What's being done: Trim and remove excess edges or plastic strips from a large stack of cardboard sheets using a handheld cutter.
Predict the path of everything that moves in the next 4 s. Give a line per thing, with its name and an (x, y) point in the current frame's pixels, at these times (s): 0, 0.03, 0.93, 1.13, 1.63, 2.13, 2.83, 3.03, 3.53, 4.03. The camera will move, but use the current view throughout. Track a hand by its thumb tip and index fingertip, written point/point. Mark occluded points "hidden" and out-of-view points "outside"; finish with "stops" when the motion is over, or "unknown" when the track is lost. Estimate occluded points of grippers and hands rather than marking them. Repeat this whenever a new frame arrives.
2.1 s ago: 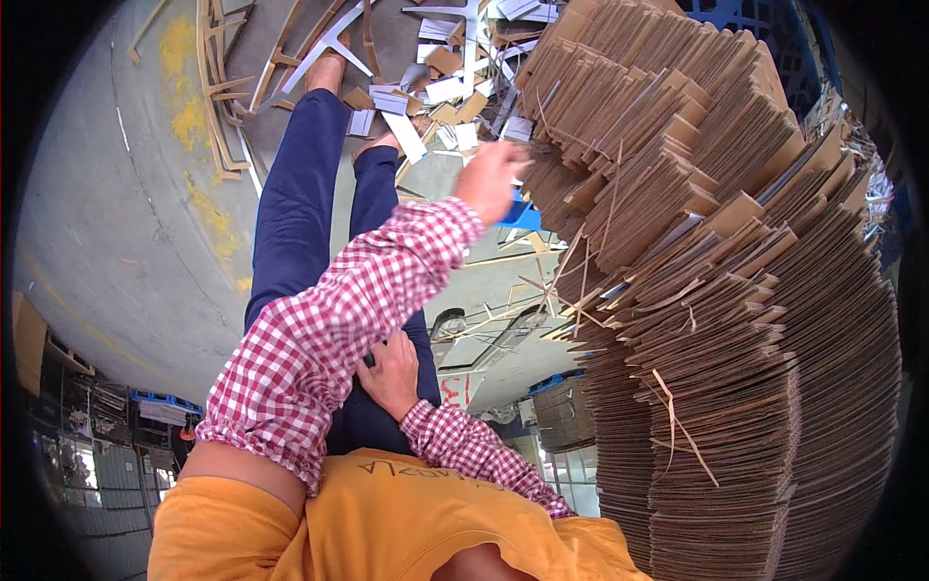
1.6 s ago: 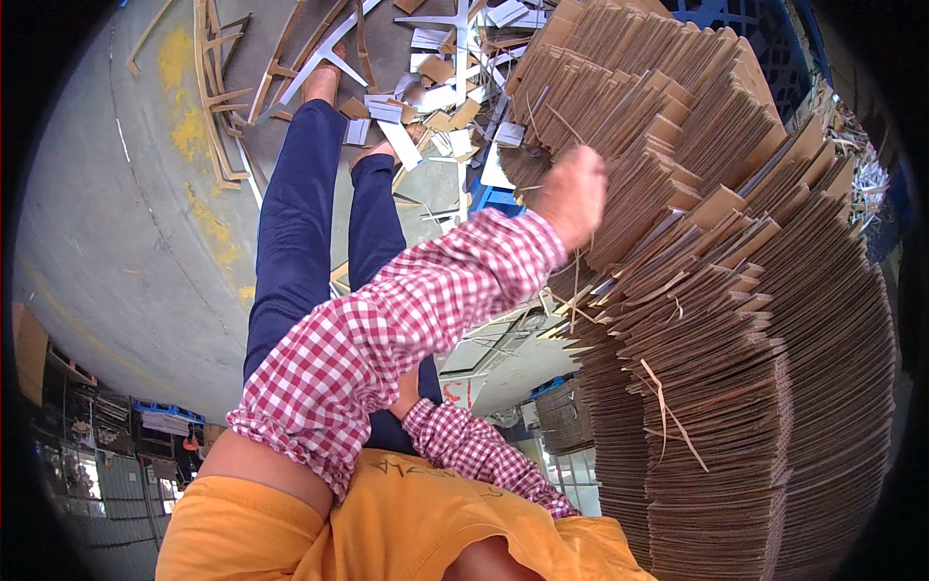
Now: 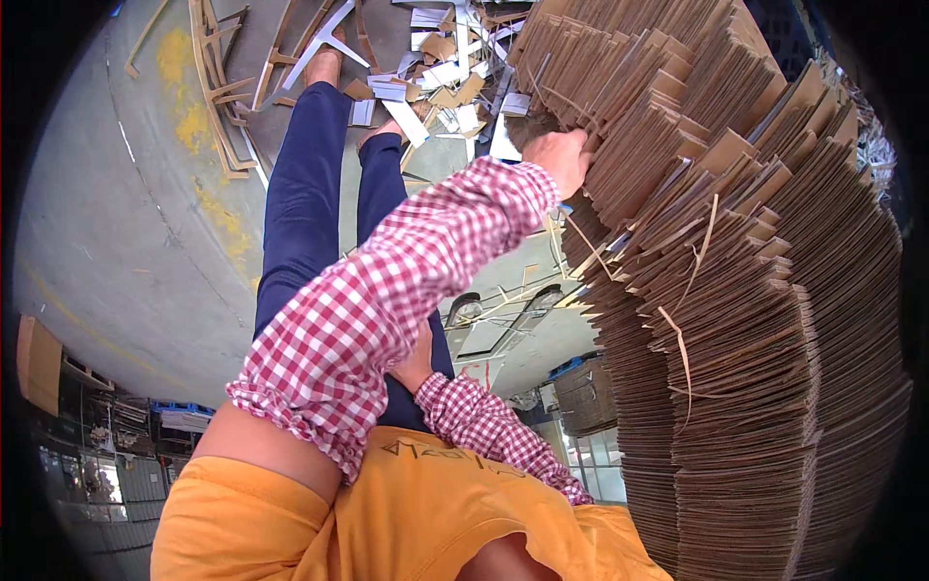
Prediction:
green-handled snips: hidden hidden hidden (466, 303) (478, 292) (482, 260) (418, 268) (422, 265) (461, 265) (479, 244)
long thin cardboard strip: (704, 247) (704, 247) (704, 247) (704, 247) (704, 247) (704, 247) (533, 113) (494, 117) hidden hidden
left hand: (586, 158)/(577, 150) (575, 159)/(569, 153) (658, 172)/(639, 139) (606, 148)/(594, 149) (676, 128)/(684, 98) (403, 137)/(403, 133) (483, 76)/(492, 73) (415, 112)/(425, 73) (473, 147)/(476, 143) (508, 113)/(504, 100)
right hand: (368, 336)/(385, 309) (369, 333)/(385, 310) (417, 307)/(423, 294) (449, 327)/(447, 311) (464, 314)/(451, 298) (459, 284)/(452, 263) (410, 280)/(398, 285) (411, 283)/(406, 278) (443, 280)/(436, 264) (460, 259)/(444, 259)

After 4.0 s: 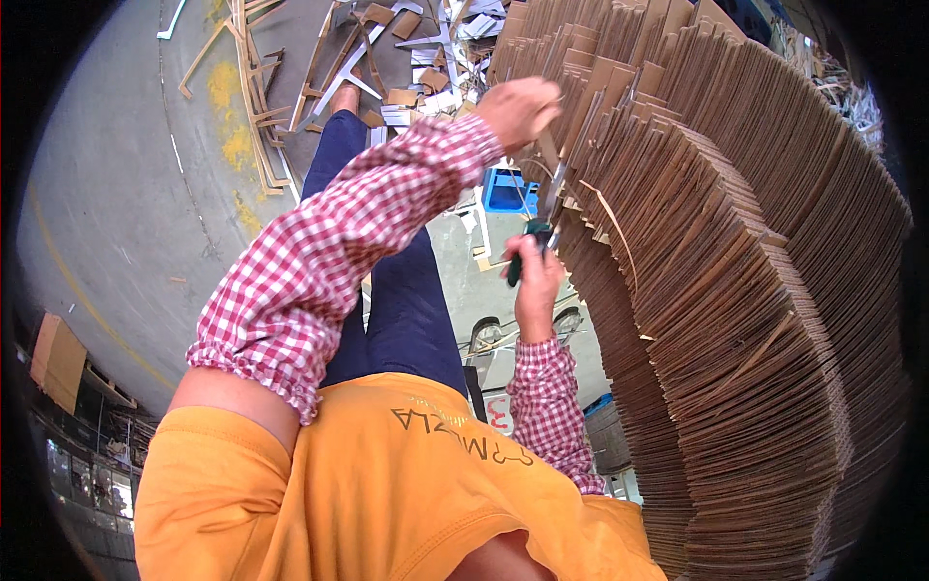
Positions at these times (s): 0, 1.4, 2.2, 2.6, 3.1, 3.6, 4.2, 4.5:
green-handled snips: (540, 228) (505, 286) (504, 284) (503, 281) (519, 287) (513, 295) (532, 309) (531, 293)
bent thin cardboard strip: (615, 225) (615, 225) (615, 225) (615, 225) (615, 225) (615, 225) (649, 191) hidden
left hand: (556, 113)/(552, 103) (599, 157)/(593, 149) (622, 114)/(608, 106) (610, 117)/(600, 106) (532, 103)/(528, 94) (608, 108)/(601, 99) (654, 238)/(650, 223) (541, 134)/(542, 126)
right hand: (525, 242)/(508, 246) (493, 290)/(485, 295) (494, 297)/(487, 304) (491, 294)/(486, 299) (505, 300)/(499, 310) (502, 308)/(500, 320) (514, 309)/(518, 319) (519, 310)/(524, 322)

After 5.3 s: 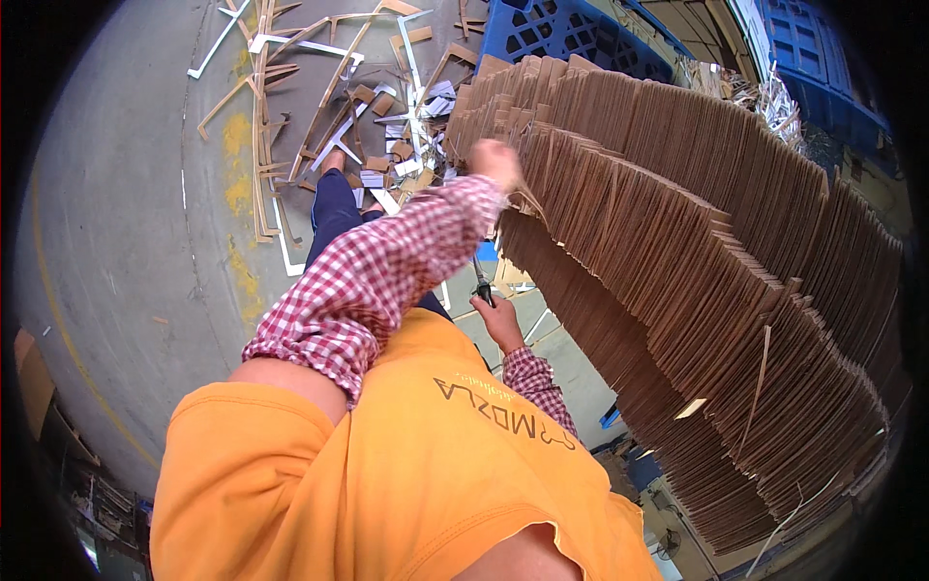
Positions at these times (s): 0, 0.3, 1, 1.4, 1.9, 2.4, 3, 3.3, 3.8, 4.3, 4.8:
green-handled snips: (482, 286) (480, 292) (487, 290) (484, 295) (489, 288) (483, 293) (482, 294) (484, 294) (496, 278) (528, 257) (529, 256)
left hand: (511, 150)/(508, 149) (562, 142)/(561, 117) (483, 170)/(475, 157) (568, 152)/(564, 137) (530, 149)/(522, 145) (556, 150)/(543, 132) (541, 131)/(533, 122) (547, 131)/(538, 130) (521, 136)/(516, 139) (529, 209)/(518, 191) (508, 188)/(502, 178)
right hand: (474, 298)/(481, 311) (471, 301)/(477, 314) (479, 302)/(484, 313) (475, 304)/(481, 315) (479, 299)/(487, 311) (476, 303)/(483, 316) (476, 305)/(483, 318) (476, 305)/(481, 315) (483, 294)/(482, 298) (520, 261)/(504, 262) (518, 265)/(505, 265)

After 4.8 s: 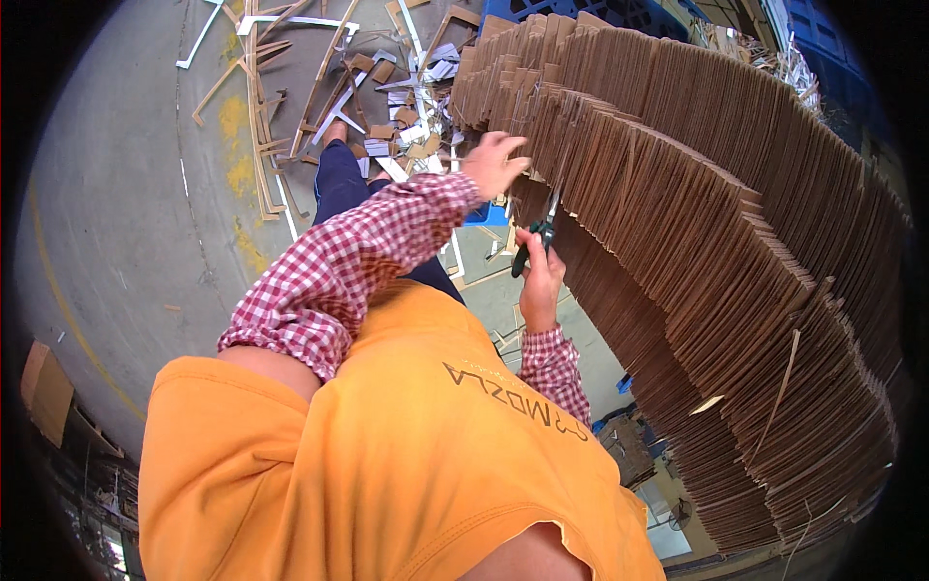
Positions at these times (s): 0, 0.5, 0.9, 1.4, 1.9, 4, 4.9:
green-handled snips: (543, 229) (486, 296) (547, 254) (484, 264) (522, 259) (563, 253) (545, 239)
left hand: (520, 157)/(514, 145) (571, 167)/(555, 164) (563, 141)/(561, 145) (582, 186)/(558, 183) (567, 182)/(558, 180) (641, 186)/(662, 171) (642, 109)/(632, 96)
right hand: (530, 240)/(517, 239) (487, 299)/(482, 310) (538, 265)/(525, 260) (485, 268)/(463, 279) (511, 264)/(497, 256) (552, 247)/(520, 241) (526, 237)/(493, 231)

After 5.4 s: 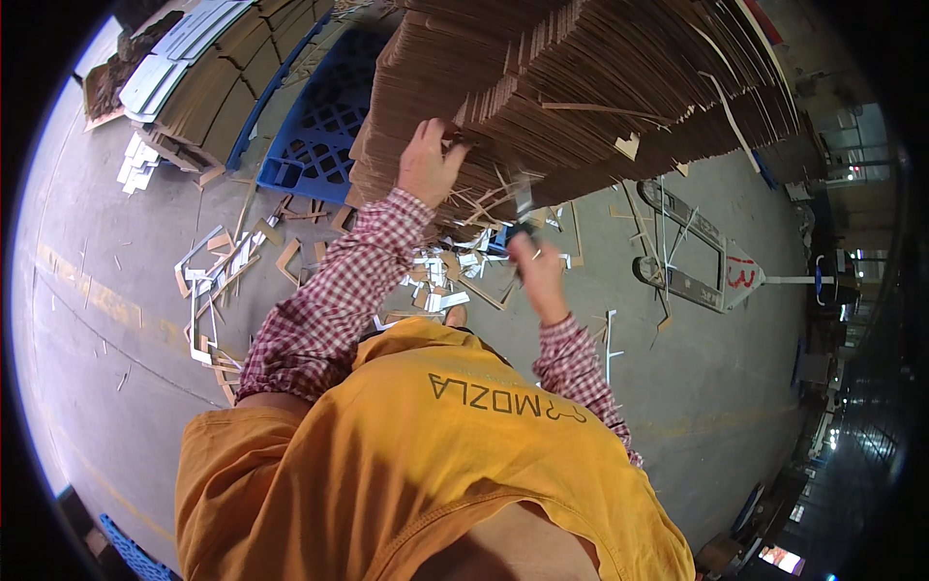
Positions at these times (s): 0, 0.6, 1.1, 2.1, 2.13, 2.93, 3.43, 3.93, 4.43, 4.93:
green-handled snips: (521, 225) (515, 281) (537, 277) (552, 220) (551, 206) (478, 276) (515, 180) (511, 221) (507, 251) (515, 271)
left hand: (462, 148)/(446, 128) (433, 148)/(427, 140) (416, 142)/(412, 136) (417, 123)/(416, 120) (423, 122)/(422, 119) (505, 265)/(509, 236) (525, 221)/(526, 187) (527, 233)/(527, 215) (533, 252)/(529, 238) (545, 272)/(545, 253)
right hand: (514, 242)/(504, 255) (513, 293)/(504, 300) (536, 286)/(525, 297) (541, 245)/(531, 251) (539, 233)/(528, 240) (493, 262)/(481, 270) (510, 220)/(496, 230) (515, 229)/(500, 233) (522, 250)/(509, 260) (531, 265)/(521, 279)

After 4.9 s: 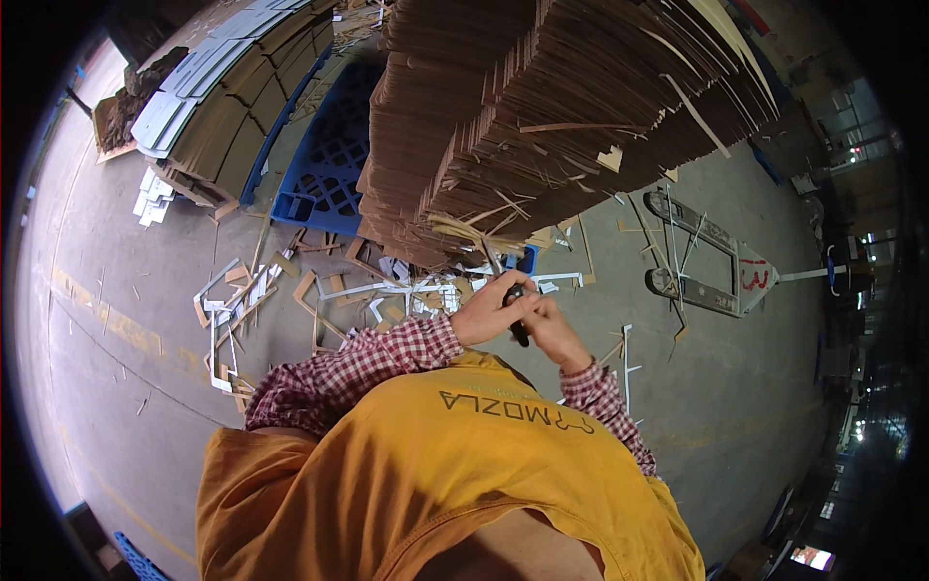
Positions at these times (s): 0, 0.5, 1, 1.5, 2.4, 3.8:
green-handled snips: (511, 293) (524, 276) (527, 233) (501, 302) (564, 213) (527, 169)
left hand: (539, 292)/(539, 273) (540, 288)/(546, 259) (540, 278)/(540, 231) (508, 151)/(495, 113) (507, 141)/(495, 116) (558, 207)/(560, 191)
right hand: (526, 287)/(519, 300) (528, 289)/(523, 306) (527, 262)/(520, 277) (511, 302)/(507, 320) (561, 228)/(543, 240) (543, 212)/(529, 229)

